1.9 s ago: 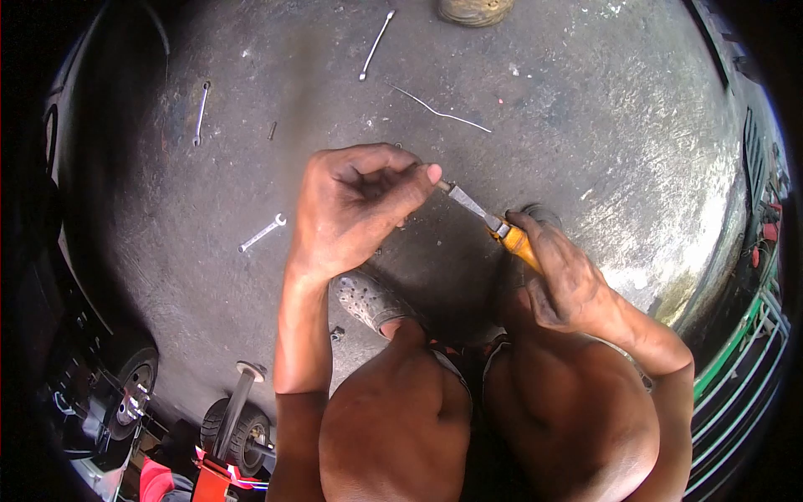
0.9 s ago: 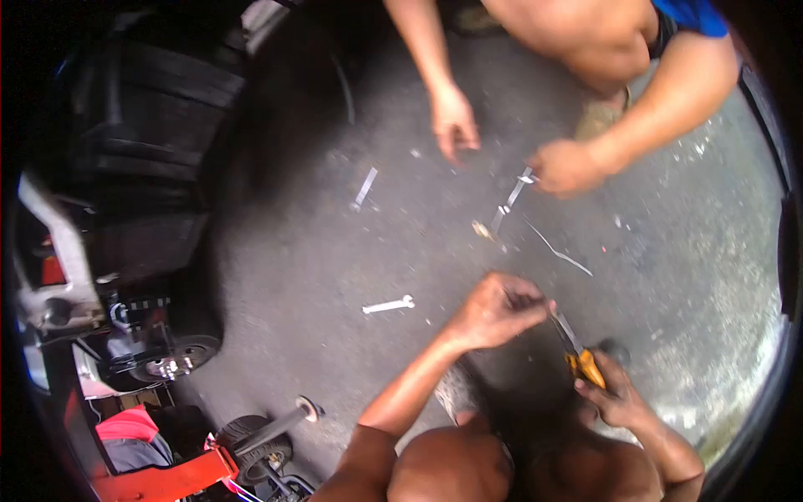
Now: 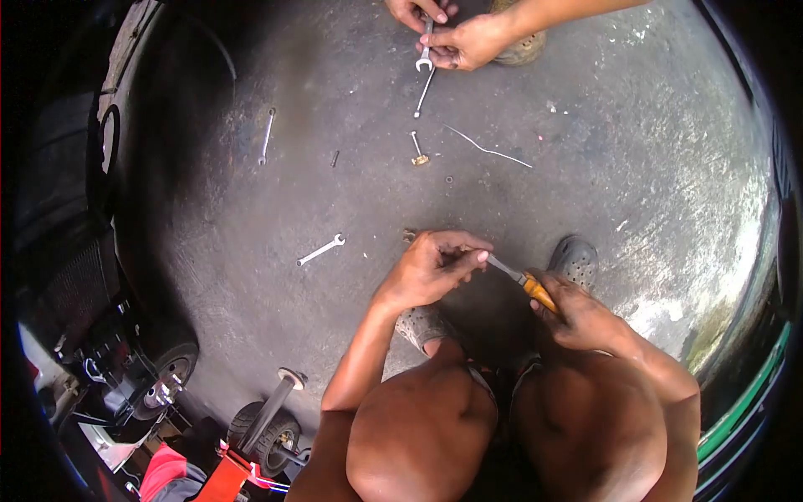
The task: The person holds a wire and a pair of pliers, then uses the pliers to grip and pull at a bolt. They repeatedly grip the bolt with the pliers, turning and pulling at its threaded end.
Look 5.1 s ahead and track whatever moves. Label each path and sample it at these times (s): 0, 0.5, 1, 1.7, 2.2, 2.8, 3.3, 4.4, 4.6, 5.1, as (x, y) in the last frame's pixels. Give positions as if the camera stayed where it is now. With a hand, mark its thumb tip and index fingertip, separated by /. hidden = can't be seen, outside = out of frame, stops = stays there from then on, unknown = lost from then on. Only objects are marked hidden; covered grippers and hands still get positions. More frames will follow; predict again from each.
yellow-handled pliers: (524, 280) (525, 276) (534, 275) (536, 273) (538, 275) (536, 281) (542, 286) (506, 300) (508, 299) (522, 294)
small brass-colored threaded bolt: (487, 256) (486, 252) (485, 253) (486, 243) (487, 244) (484, 254) (485, 261) (447, 290) (454, 289) (467, 281)
left hand: (486, 257)/(489, 252) (484, 252)/(481, 253) (475, 245)/(466, 260) (474, 245)/(476, 225) (474, 246)/(478, 228) (480, 263)/(482, 252) (468, 284)/(470, 272) (431, 300)/(432, 293) (441, 290)/(439, 286) (458, 274)/(453, 278)
right hand: (537, 307)/(534, 276) (536, 302)/(533, 271) (548, 297)/(543, 257) (544, 299)/(542, 263) (544, 300)/(543, 265) (543, 303)/(543, 273) (540, 306)/(543, 300) (520, 319)/(511, 293) (521, 319)/(520, 292) (540, 317)/(537, 293)

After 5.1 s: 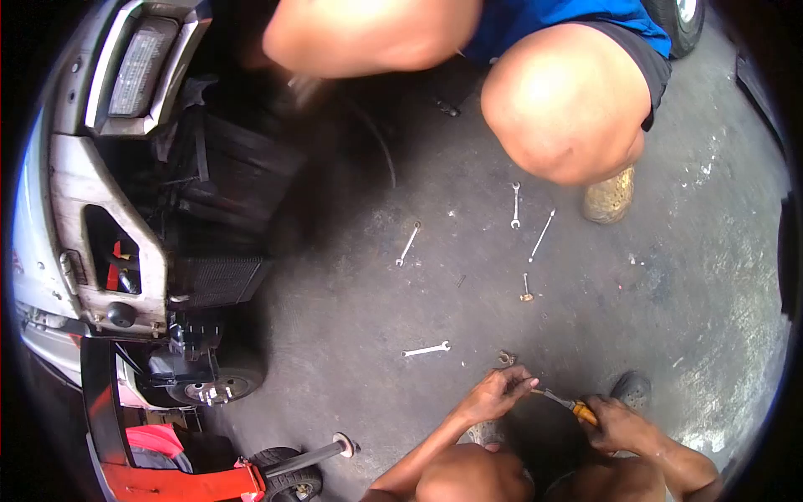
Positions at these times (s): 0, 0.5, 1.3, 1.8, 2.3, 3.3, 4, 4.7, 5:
yellow-handled pliers: (576, 407) (585, 401) (581, 391) (576, 388) (557, 387) (564, 383) (569, 374) stops
small brass-colored threaded bolt: (538, 390) (551, 381) (546, 372) (542, 363) (516, 364) (533, 359) (537, 349) stops
left hand: (533, 383)/(529, 387) (543, 385)/(539, 384) (544, 367)/(541, 373) (536, 359)/(532, 370) (508, 371)/(517, 363) (531, 359)/(530, 357) (535, 350)/(536, 343) stops
right hand: (585, 425)/(588, 408) (591, 418)/(597, 403) (589, 411)/(593, 392) (578, 407)/(581, 388) (559, 405)/(563, 385) (573, 403)/(576, 384) (575, 393)/(577, 375) stops

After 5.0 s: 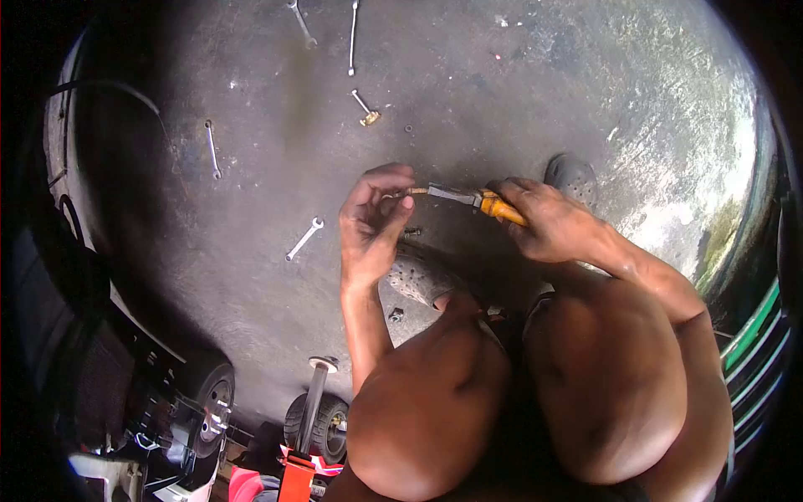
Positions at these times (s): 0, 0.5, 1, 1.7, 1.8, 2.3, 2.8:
left hand: (409, 188)/(406, 183) (412, 199)/(408, 189) (413, 189)/(406, 176) (410, 198)/(408, 189) (408, 195)/(405, 182) (419, 202)/(414, 194) (412, 199)/(414, 187)

